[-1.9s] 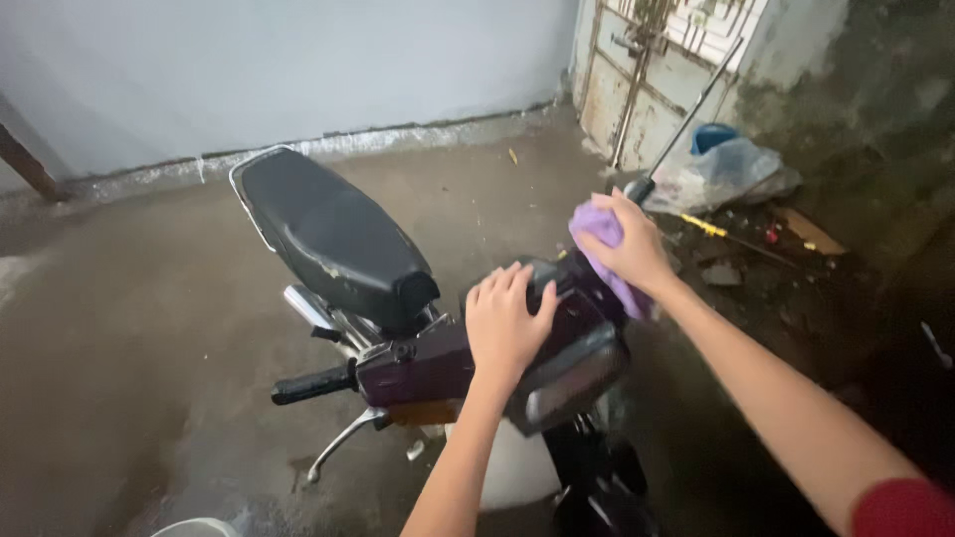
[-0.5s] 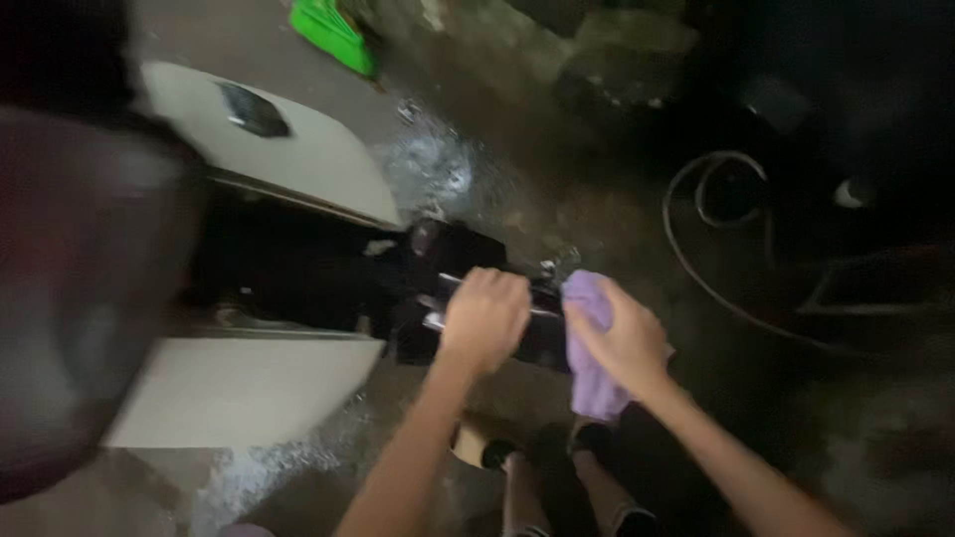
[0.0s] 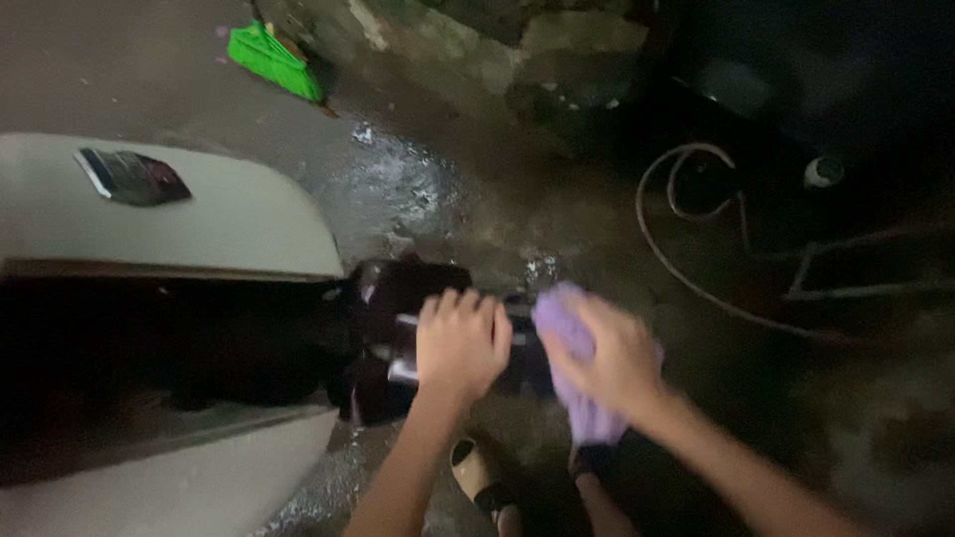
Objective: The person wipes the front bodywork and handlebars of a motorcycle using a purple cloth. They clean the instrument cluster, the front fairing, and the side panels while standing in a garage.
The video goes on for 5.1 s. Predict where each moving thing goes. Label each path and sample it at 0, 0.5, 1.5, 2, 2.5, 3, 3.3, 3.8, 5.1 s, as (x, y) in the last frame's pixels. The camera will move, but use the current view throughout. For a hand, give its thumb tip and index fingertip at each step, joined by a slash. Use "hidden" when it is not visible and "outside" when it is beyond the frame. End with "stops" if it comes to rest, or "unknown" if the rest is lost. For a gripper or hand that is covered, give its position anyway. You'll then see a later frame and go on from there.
purple cloth: (582, 362) (574, 288) (589, 301) (583, 302) (577, 307) (596, 304) (601, 310) (535, 322) (488, 341)
left hand: (505, 308)/(489, 318) (497, 258)/(490, 277) (506, 285)/(504, 311) (506, 286)/(506, 312) (503, 285)/(503, 309) (501, 288)/(501, 313) (504, 283)/(502, 310) (515, 288)/(471, 241) (559, 318)/(513, 301)
right hand: (545, 332)/(557, 296) (537, 312)/(539, 278) (551, 274)/(573, 262) (547, 276)/(559, 260) (544, 288)/(566, 279) (572, 292)/(607, 275) (596, 325)/(618, 285) (532, 288)/(540, 263) (588, 261)/(591, 291)

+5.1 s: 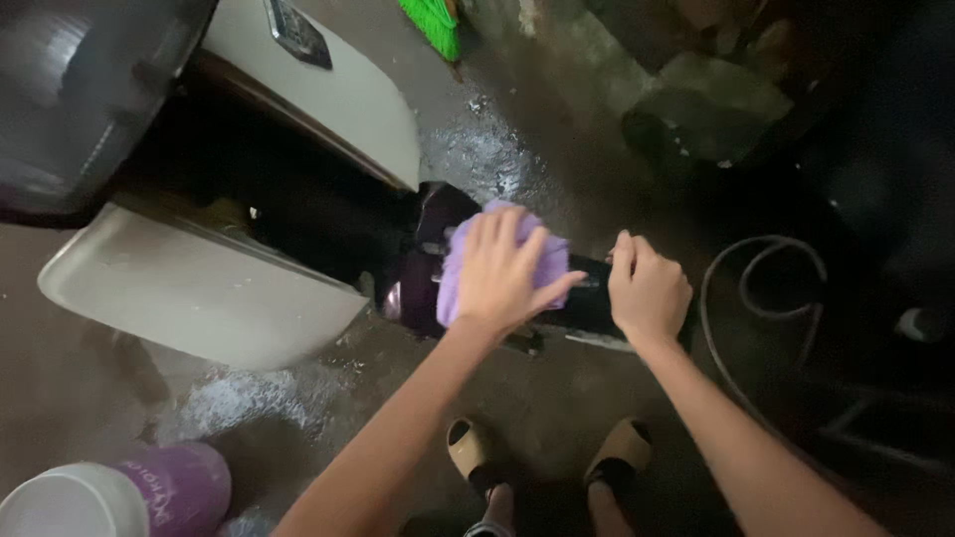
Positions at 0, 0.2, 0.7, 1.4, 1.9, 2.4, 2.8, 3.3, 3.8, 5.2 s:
purple cloth: (500, 267) (524, 272) (497, 251) (483, 304) (526, 263) (505, 266) (603, 271) (628, 295) (609, 293) (636, 226)
left hand: (576, 273)/(539, 239) (591, 289)/(583, 240) (541, 229)/(520, 226) (476, 345)/(500, 326) (553, 244)/(545, 230) (517, 268)/(515, 237) (634, 273)/(656, 233) (524, 253)/(515, 244) (533, 229)/(514, 250) (546, 221)/(522, 212)
right hand: (629, 234)/(618, 268) (644, 228)/(623, 267) (631, 237)/(616, 268) (630, 258)/(618, 270) (631, 242)/(620, 271) (630, 242)/(615, 270) (652, 238)/(651, 226) (597, 345)/(610, 297) (594, 276)/(600, 251) (615, 269)/(633, 235)

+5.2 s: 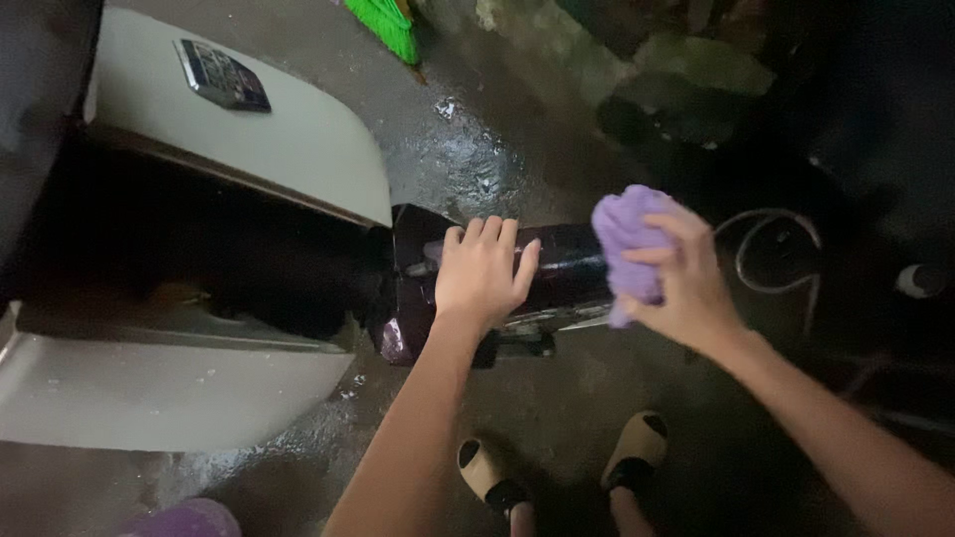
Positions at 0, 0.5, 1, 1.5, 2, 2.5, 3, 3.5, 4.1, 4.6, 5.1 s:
purple cloth: (636, 245) (618, 231) (624, 228) (570, 225) (579, 208) (554, 209) (555, 222) (502, 222) (505, 225) (508, 230) (494, 236)
left hand: (536, 250)/(508, 240) (529, 243)/(507, 240) (527, 238)/(507, 231) (517, 222)/(502, 219) (516, 213)/(500, 217) (518, 234)/(501, 220) (513, 216)/(494, 217) (530, 229)/(473, 191) (528, 215)/(492, 196) (553, 197)/(489, 162) (533, 247)/(515, 227)
right hand: (618, 292)/(634, 256) (581, 255)/(592, 230) (586, 260)/(603, 229) (531, 238)/(544, 226) (528, 177)/(535, 176) (512, 197)/(511, 182) (524, 224)/(524, 200) (523, 162)/(505, 150) (572, 151)/(575, 191) (566, 157)/(575, 196) (566, 165)/(578, 192)

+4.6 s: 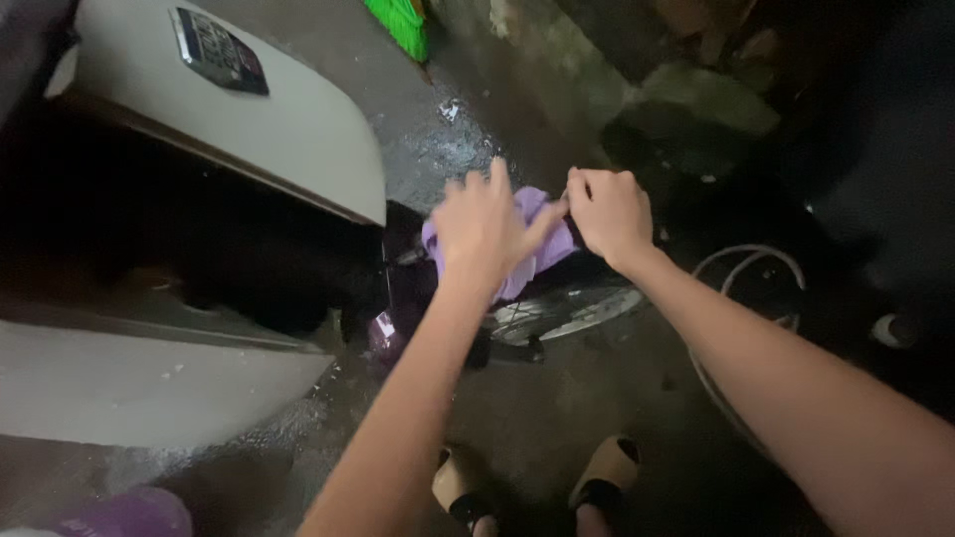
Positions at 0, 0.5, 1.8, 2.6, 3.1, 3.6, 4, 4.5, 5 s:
purple cloth: (507, 242) (494, 247) (517, 233) (566, 226) (557, 249) (585, 216) (587, 205) (605, 203) (580, 212)
left hand: (558, 213)/(495, 170) (533, 263)/(517, 240) (531, 197)/(512, 202) (619, 253)/(597, 173) (548, 242)/(517, 204) (538, 223)/(500, 209) (520, 209)/(497, 201) (522, 203)/(497, 200) (518, 202)/(493, 203)
right hand: (575, 173)/(579, 214) (573, 182)/(582, 210) (576, 156)/(565, 205) (623, 166)/(599, 148) (561, 221)/(570, 200) (607, 200)/(592, 195) (546, 215)/(586, 183) (578, 222)/(606, 199) (545, 229)/(569, 213)

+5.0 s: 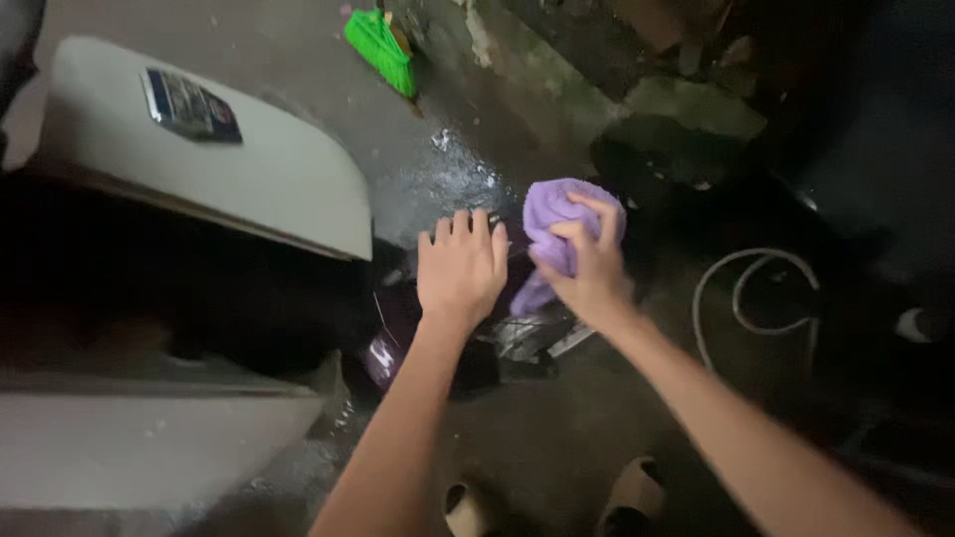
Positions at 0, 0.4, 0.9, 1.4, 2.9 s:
purple cloth: (566, 234) (565, 227) (566, 214) (575, 207) (513, 245)
left hand: (502, 229)/(478, 232) (503, 230)/(481, 227) (502, 231)/(479, 228) (503, 228)/(481, 223) (577, 255)/(542, 213)
right hand: (532, 254)/(555, 236) (526, 228)/(553, 213) (528, 215)/(551, 187) (547, 198)/(572, 173) (564, 179)/(581, 195)

